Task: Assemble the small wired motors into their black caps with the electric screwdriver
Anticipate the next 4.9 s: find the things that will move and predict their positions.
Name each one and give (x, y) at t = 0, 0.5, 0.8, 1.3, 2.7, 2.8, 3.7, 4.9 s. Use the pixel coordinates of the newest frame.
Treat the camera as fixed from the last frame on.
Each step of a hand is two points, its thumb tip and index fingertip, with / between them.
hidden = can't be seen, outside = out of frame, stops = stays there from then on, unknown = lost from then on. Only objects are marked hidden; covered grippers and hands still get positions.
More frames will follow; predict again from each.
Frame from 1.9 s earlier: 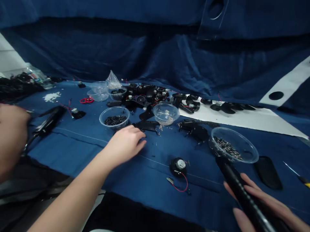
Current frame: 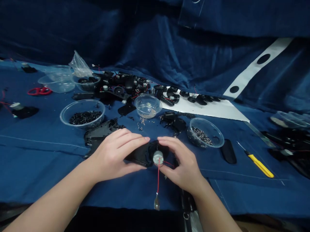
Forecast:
small wired motor with round black cap: (158, 155) (156, 157) (157, 158) (162, 157) (154, 142) (154, 142) (146, 154) (162, 155)
flat black plastic housing piece: (139, 155) (139, 157) (140, 157) (139, 160) (137, 143) (136, 143) (136, 156) (148, 158)
left hand: (146, 165)/(151, 139) (149, 167)/(153, 142) (149, 166)/(152, 143) (144, 156)/(150, 159) (148, 149)/(151, 132) (148, 147)/(151, 133) (149, 162)/(158, 144) (162, 154)/(171, 150)
right hand: (160, 160)/(158, 143) (157, 167)/(158, 146) (160, 168)/(161, 154) (176, 167)/(175, 140) (162, 136)/(155, 134) (161, 136)/(155, 134) (174, 143)/(169, 134) (202, 143)/(194, 148)

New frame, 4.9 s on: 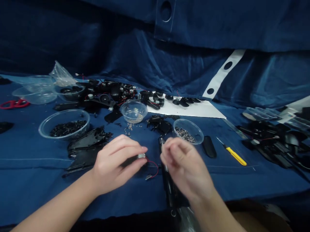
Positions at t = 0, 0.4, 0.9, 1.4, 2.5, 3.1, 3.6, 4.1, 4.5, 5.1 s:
small wired motor with round black cap: (141, 157) (140, 163) (142, 157) (143, 157) (143, 157) (143, 158) (144, 157) (143, 158) (141, 150) (139, 160)
flat black plastic housing piece: (128, 161) (128, 158) (127, 156) (129, 155) (130, 156) (130, 155) (130, 155) (130, 158) (127, 149) (126, 157)
left hand: (142, 156)/(148, 151) (137, 156)/(141, 158) (135, 154)/(137, 157) (138, 155)/(137, 158) (137, 155)/(138, 158) (137, 155)/(138, 158) (136, 156)/(138, 159) (138, 164)/(141, 156) (135, 153)/(137, 143) (132, 168)/(137, 149)
right hand: (172, 142)/(168, 148) (145, 150)/(142, 150) (136, 179)/(135, 144) (135, 171)/(136, 154) (135, 173)/(136, 153) (136, 172)/(136, 153) (135, 172)/(136, 153) (143, 172)/(136, 149) (146, 160)/(143, 144) (178, 164)/(159, 162)

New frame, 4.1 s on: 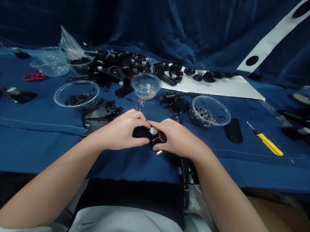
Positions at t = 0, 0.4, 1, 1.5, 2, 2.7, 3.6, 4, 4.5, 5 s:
black electric screwdriver: (184, 164) (184, 164) (184, 164) (216, 148) (204, 108) (150, 86) hidden hidden hidden hidden
small wired motor with round black cap: (154, 134) (152, 125) (150, 135) (151, 134) (154, 136) (152, 137) stops
flat black plastic housing piece: (140, 132) (137, 122) (136, 131) (138, 132) stops
left hand: (148, 138)/(151, 131) (145, 127)/(147, 118) (141, 141)/(147, 124) (144, 143)/(148, 126) (146, 144)/(148, 127) (146, 145)/(149, 129) stops
right hand: (153, 147)/(146, 124) (156, 134)/(154, 119) (193, 144)/(171, 139) (198, 146)/(207, 129) (161, 113)/(171, 88) (191, 102)/(178, 74) (180, 99)/(152, 90) (186, 100)/(148, 90) (171, 103)/(146, 95) (152, 103)/(149, 96)

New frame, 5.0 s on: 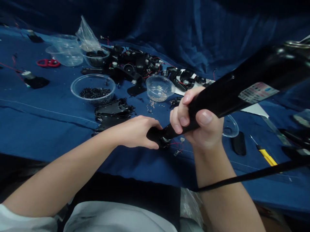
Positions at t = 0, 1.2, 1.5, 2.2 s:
black electric screwdriver: (228, 95) (275, 117) (248, 122) (240, 119)
small wired motor with round black cap: (165, 141) (167, 119) (165, 118) (156, 108)
flat black plastic housing piece: (152, 134) (146, 119) (141, 125) (134, 122)
left hand: (158, 146)/(162, 132) (158, 115)/(160, 122) (156, 113)/(155, 124) (149, 111)/(149, 115)
right hand: (199, 111)/(185, 102) (242, 108)/(239, 98) (242, 111)/(228, 102) (212, 109)/(218, 97)

